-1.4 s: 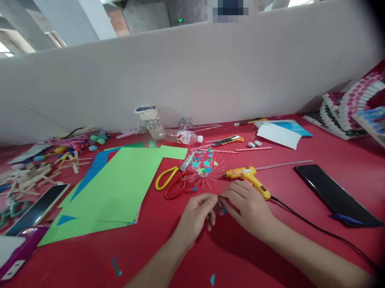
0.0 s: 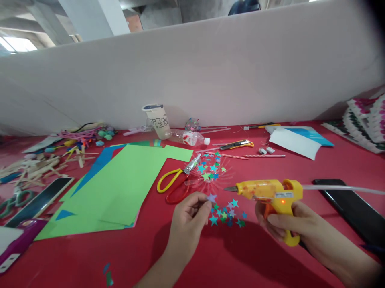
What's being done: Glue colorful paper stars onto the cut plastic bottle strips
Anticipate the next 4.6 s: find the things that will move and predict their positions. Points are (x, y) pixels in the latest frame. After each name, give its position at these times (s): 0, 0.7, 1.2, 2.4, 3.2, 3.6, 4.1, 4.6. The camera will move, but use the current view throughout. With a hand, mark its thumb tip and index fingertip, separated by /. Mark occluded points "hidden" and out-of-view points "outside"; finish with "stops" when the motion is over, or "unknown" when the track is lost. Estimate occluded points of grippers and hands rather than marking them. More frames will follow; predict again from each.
yellow hot glue gun: (277, 196) (272, 222) (274, 223) (272, 222) (273, 226) (272, 226) (272, 226) (285, 195)
right hand: (266, 215)/(265, 223) (257, 233)/(256, 230) (259, 235)/(248, 219) (256, 232)/(246, 215) (255, 235)/(252, 231) (254, 235)/(253, 237) (252, 236)/(253, 237) (276, 204)/(276, 215)

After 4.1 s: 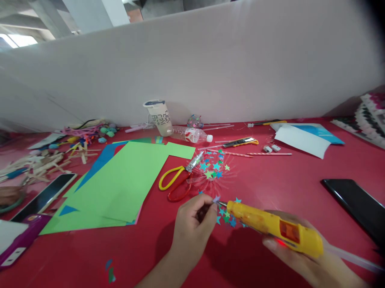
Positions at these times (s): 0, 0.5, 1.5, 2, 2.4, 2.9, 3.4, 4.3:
yellow hot glue gun: (279, 228) (293, 195) (255, 177) stops
light purple paper star: (217, 200) (216, 197) (235, 184) (228, 157) (215, 160) (217, 162) stops
cut plastic bottle strips decorated with stars: (212, 171) (212, 171) (212, 171) (216, 174) (216, 177) (218, 179) stops
left hand: (214, 206)/(216, 215) (214, 199)/(215, 208) (230, 185)/(231, 193) (212, 175)/(211, 164) (216, 175)/(212, 166) (217, 175)/(214, 166) stops
right hand: (258, 238)/(259, 238) (282, 204)/(282, 216) (252, 193)/(245, 192) (231, 154)/(233, 160) (216, 156)/(221, 160) (217, 157)/(221, 162) (215, 158)/(220, 163) (218, 165)/(217, 164)

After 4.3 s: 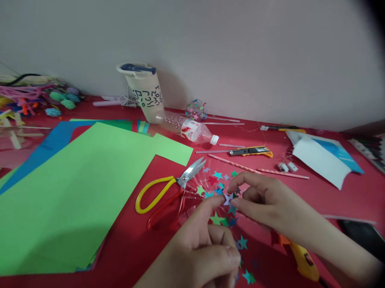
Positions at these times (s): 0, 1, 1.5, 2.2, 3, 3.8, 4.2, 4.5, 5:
light purple paper star: (229, 198) (227, 201) (227, 203) (226, 203) (224, 201) (222, 203) (224, 206) (225, 205) (222, 204)
left hand: (243, 249)/(222, 200) (239, 247)/(231, 203) (234, 241)/(226, 203) (232, 240)/(228, 207) (234, 242)/(227, 205) (229, 236)/(225, 205) (228, 239)/(227, 208) (227, 239)/(226, 209) (226, 242)/(224, 210)
right hand: (231, 201)/(229, 197) (232, 202)/(228, 199) (237, 209)/(233, 210) (232, 207)/(231, 209) (230, 204)/(230, 207) (229, 206)/(227, 207) (229, 209)/(227, 211) (230, 208)/(229, 210) (229, 209)/(226, 207)

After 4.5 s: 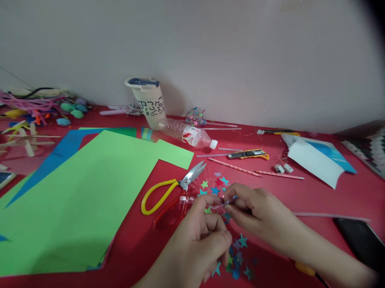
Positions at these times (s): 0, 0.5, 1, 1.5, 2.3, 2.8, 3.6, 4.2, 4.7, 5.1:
light purple paper star: (224, 203) (222, 203) (221, 208) (220, 204) (217, 193) hidden hidden (219, 207) (217, 204) (217, 202)
cut plastic bottle strips decorated with stars: (217, 201) (217, 200) (219, 209) (216, 207) (214, 206) stops
left hand: (226, 232)/(226, 207) (226, 235)/(224, 208) (218, 209)/(220, 213) (218, 210)/(218, 217) (221, 204)/(219, 211) (214, 201)/(210, 200) (201, 186)/(201, 188) (211, 208)/(219, 203) (212, 206)/(219, 204) (215, 211)/(222, 208)
right hand: (230, 207)/(228, 208) (228, 207)/(225, 206) (231, 210)/(224, 211) (232, 206)/(224, 210) (229, 203)/(225, 199) (235, 202)/(231, 192) (230, 207)/(225, 205) (230, 206)/(228, 209) (227, 207)/(223, 207) (224, 208)/(222, 210)

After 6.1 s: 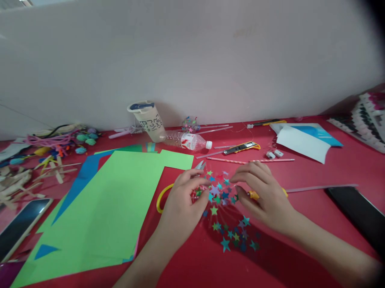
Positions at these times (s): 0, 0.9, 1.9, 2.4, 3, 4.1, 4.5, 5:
light purple paper star: (215, 190) (214, 188) (214, 188) (214, 188) (214, 188) (226, 193) (226, 190) (228, 186)
cut plastic bottle strips decorated with stars: (215, 195) (215, 196) (215, 196) (215, 196) (215, 196) (224, 199) (224, 196) (226, 193)
left hand: (205, 189)/(212, 185) (194, 189)/(185, 207) (193, 237)/(200, 233) (192, 228)/(191, 236) (199, 171)/(191, 191) (211, 180)/(209, 174) (211, 182)/(211, 176) (207, 189)/(211, 177)
right hand: (240, 188)/(233, 186) (268, 197)/(262, 196) (270, 220)/(263, 220) (269, 215)/(263, 217) (252, 191)/(246, 193) (243, 185)/(239, 173) (245, 181)/(240, 171) (244, 185)/(237, 184)

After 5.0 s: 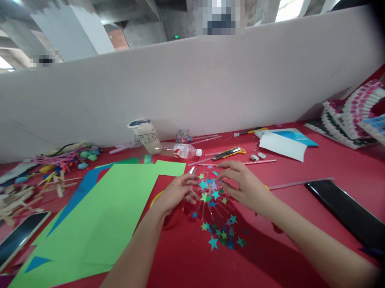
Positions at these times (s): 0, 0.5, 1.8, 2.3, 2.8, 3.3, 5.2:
light purple paper star: (213, 185) (213, 194) (206, 175) (205, 174) (205, 174) (204, 173) hidden
cut plastic bottle strips decorated with stars: (211, 191) (211, 197) (207, 184) (210, 182) (212, 182) (205, 183) hidden
left hand: (195, 190)/(198, 179) (196, 192)/(201, 179) (190, 175)/(192, 164) (212, 186)/(212, 173) (213, 187)/(213, 170) (188, 197)/(191, 195) unknown
right hand: (225, 182)/(218, 181) (220, 184)/(214, 183) (230, 176)/(217, 173) (235, 175)/(218, 174) (235, 174)/(221, 171) (224, 176)/(221, 171) (306, 168)/(308, 184)

